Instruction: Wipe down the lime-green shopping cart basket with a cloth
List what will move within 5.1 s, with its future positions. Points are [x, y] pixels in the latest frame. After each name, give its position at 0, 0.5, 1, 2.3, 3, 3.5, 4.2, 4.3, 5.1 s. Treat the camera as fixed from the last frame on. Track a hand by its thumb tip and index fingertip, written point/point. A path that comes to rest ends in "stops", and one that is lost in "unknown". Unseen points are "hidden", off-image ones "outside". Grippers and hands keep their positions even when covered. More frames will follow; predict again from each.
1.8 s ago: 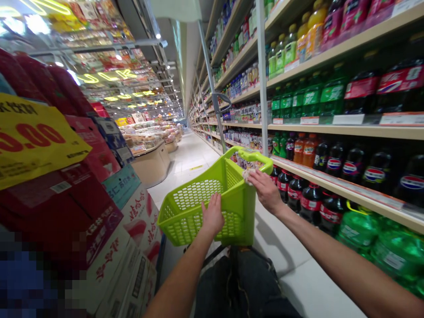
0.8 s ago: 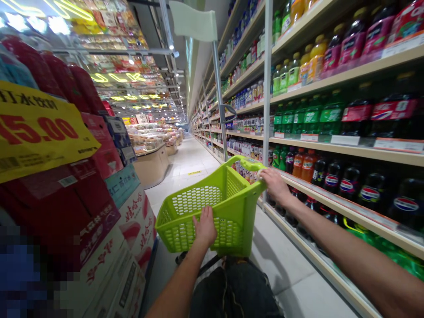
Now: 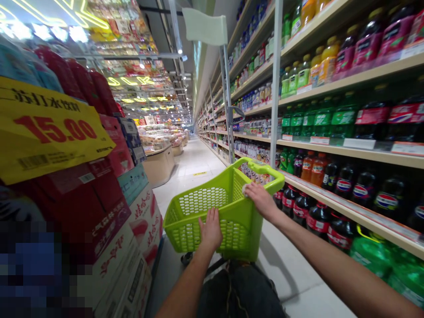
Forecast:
small whitish cloth: [246, 190] [245, 189] [241, 191] [211, 211] [232, 195] [238, 195] [245, 189] [270, 174] [242, 187]
left hand: [215, 231]/[217, 209] [207, 232]/[209, 212] [203, 233]/[205, 213] [193, 237]/[196, 217] [189, 239]/[190, 219] [197, 237]/[200, 215] stops
right hand: [251, 195]/[243, 192] [250, 195]/[242, 191] [245, 197]/[237, 193] [217, 214]/[209, 211] [236, 201]/[229, 195] [241, 201]/[233, 196] [254, 191]/[246, 189] [272, 178]/[267, 175] [250, 191]/[241, 188]

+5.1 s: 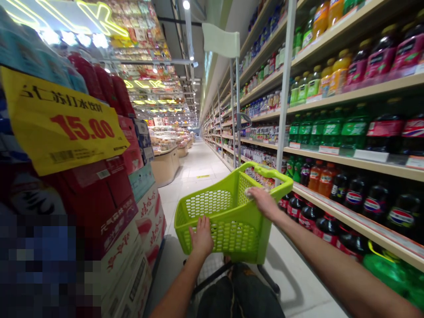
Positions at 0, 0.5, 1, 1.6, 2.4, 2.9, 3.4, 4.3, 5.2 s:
lime-green shopping cart: [229, 216] [229, 217] [229, 217] [229, 217] [231, 213] [232, 208] stops
small whitish cloth: [248, 193] [247, 197] [236, 202] [228, 208] [216, 216] [211, 214] [211, 208] [192, 216] [187, 219]
left hand: [205, 239]/[208, 218] [203, 239]/[208, 218] [204, 239]/[208, 218] [204, 240]/[208, 219] [212, 218]/[216, 212] [211, 217]/[210, 213] [206, 216]/[207, 207] [191, 219]/[196, 214] [188, 223]/[193, 215]
right hand: [257, 197]/[248, 193] [251, 202]/[243, 198] [245, 202]/[237, 195] [232, 216]/[223, 213] [243, 214]/[235, 205] [238, 212]/[232, 206] [235, 212]/[229, 204] [232, 214]/[227, 205] [233, 215]/[228, 205]

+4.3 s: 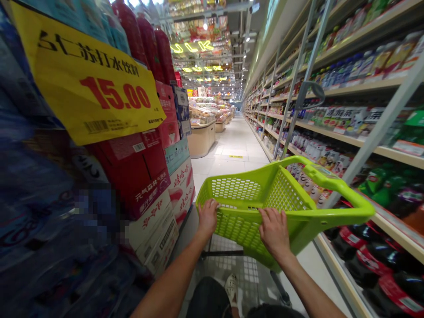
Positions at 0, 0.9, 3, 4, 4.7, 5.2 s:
lime-green shopping cart: [264, 214] [264, 212] [265, 210] [267, 206] [258, 195] [257, 195]
small whitish cloth: [216, 206] [210, 207] [217, 203] [220, 209] [254, 220] [246, 219]
left hand: [214, 209]/[220, 205] [210, 211]/[217, 204] [218, 213]/[225, 205] [214, 210]/[219, 204] [244, 231]/[250, 225] unknown
right hand: [263, 222]/[259, 209] [263, 224]/[261, 209] [268, 222]/[265, 207] [273, 219]/[269, 203] [264, 218]/[261, 208] [265, 224]/[262, 220]

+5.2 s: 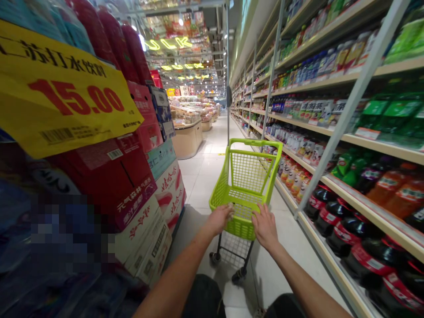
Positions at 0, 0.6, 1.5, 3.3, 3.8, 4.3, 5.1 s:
lime-green shopping cart: [245, 191] [243, 190] [245, 191] [248, 188] [253, 183] stops
small whitish cloth: [236, 214] [228, 214] [244, 215] hidden [249, 215] [256, 215] [269, 240]
right hand: [254, 217]/[252, 214] [262, 220]/[260, 209] [257, 224]/[254, 213] [237, 219]/[232, 209] [256, 220]/[248, 211] [254, 222]/[246, 212] [269, 240]/[263, 234]

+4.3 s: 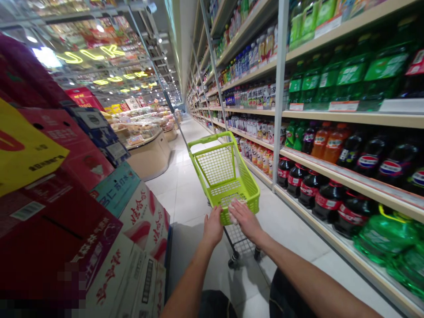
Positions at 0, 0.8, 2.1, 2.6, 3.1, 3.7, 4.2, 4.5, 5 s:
lime-green shopping cart: [224, 178] [225, 178] [222, 182] [219, 184] [221, 188] [229, 195] [230, 194] [229, 195] [226, 193]
small whitish cloth: [235, 208] [254, 225] [229, 230] [226, 229] [235, 222] [256, 245] [237, 251] [232, 245] [253, 211]
left hand: [216, 224]/[223, 208] [221, 223]/[229, 210] [201, 242]/[205, 218] [199, 240]/[204, 217] [209, 240]/[214, 218] [216, 250]/[224, 225] [214, 248]/[219, 222] [212, 244]/[216, 219] [211, 242]/[218, 220]
right hand: [235, 214]/[226, 208] [253, 225]/[247, 221] [228, 237]/[222, 235] [228, 235]/[221, 231] [243, 232]/[233, 225] [261, 245]/[249, 241] [234, 251]/[227, 250] [230, 249]/[223, 247] [255, 213]/[248, 208]

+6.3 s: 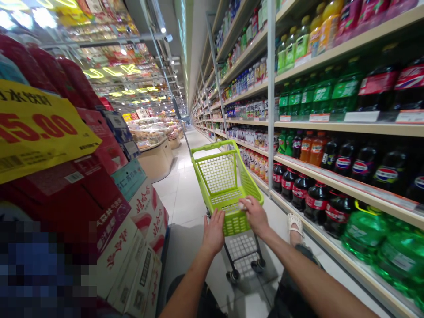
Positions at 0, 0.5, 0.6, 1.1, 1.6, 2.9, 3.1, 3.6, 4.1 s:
small whitish cloth: [244, 204] [253, 200] [254, 199] [255, 201] [255, 202] [237, 208] [251, 200] [260, 197] [250, 200]
right hand: [248, 208]/[238, 201] [254, 204]/[248, 198] [256, 204]/[250, 196] [254, 205]/[251, 195] [259, 209]/[250, 201] [243, 213]/[235, 206] [255, 204]/[248, 195] [262, 206]/[254, 197] [254, 208]/[245, 202]

